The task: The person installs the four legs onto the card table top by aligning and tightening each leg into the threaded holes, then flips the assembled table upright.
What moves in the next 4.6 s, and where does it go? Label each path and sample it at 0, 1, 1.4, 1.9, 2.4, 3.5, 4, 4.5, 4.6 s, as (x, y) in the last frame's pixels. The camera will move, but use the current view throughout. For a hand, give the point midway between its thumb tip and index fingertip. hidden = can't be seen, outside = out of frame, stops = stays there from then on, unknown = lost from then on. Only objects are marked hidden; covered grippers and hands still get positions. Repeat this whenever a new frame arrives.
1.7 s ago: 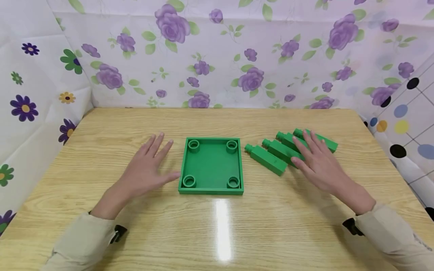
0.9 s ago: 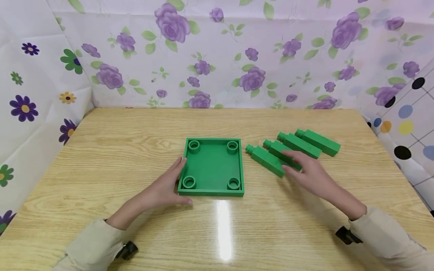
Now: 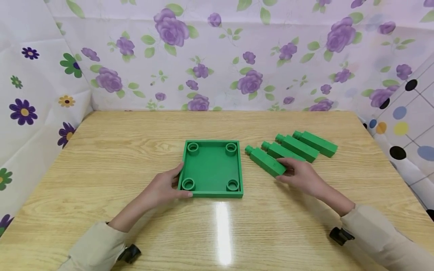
green plastic table leg: (267, 162) (269, 154) (265, 142) (250, 133) (237, 129) (204, 128) (193, 128) (192, 132) (192, 132)
right hand: (273, 168) (276, 159) (274, 142) (260, 124) (241, 116) (200, 112) (189, 113) (187, 118) (187, 119)

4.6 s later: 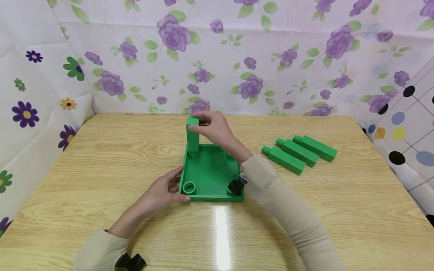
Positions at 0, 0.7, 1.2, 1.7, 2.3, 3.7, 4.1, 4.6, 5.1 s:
right hand: (189, 122) (187, 124) (188, 126) (186, 122) (181, 127) (187, 125) (187, 121) (187, 126) (186, 126)

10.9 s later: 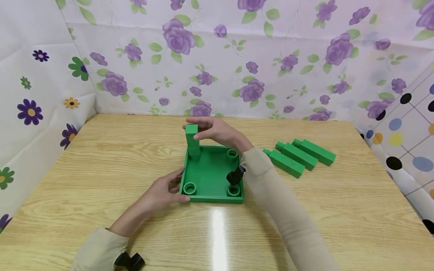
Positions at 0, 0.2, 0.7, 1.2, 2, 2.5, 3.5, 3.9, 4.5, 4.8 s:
right hand: (188, 129) (188, 129) (189, 129) (188, 130) (186, 133) (189, 131) (190, 131) (189, 133) (189, 136) (189, 138)

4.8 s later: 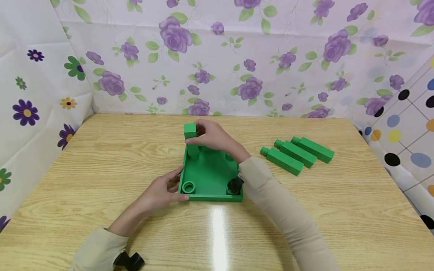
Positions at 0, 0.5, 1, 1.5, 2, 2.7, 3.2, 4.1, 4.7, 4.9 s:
right hand: (187, 137) (192, 127) (187, 130) (187, 131) (190, 131) (189, 134) (189, 135) (242, 136) (272, 150) (281, 155)

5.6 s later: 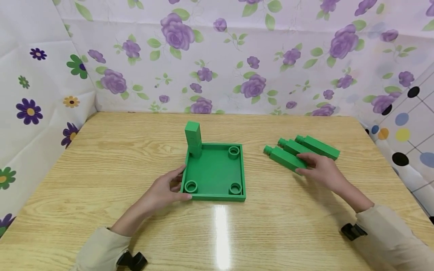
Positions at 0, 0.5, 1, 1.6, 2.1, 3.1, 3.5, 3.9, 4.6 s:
green plastic table leg: (285, 159) (286, 159) (286, 159) (283, 147) (277, 141) (244, 132) (238, 134) (234, 137) (234, 137)
right hand: (291, 161) (292, 165) (292, 163) (291, 150) (285, 134) (243, 118) (236, 120) (231, 125) (232, 125)

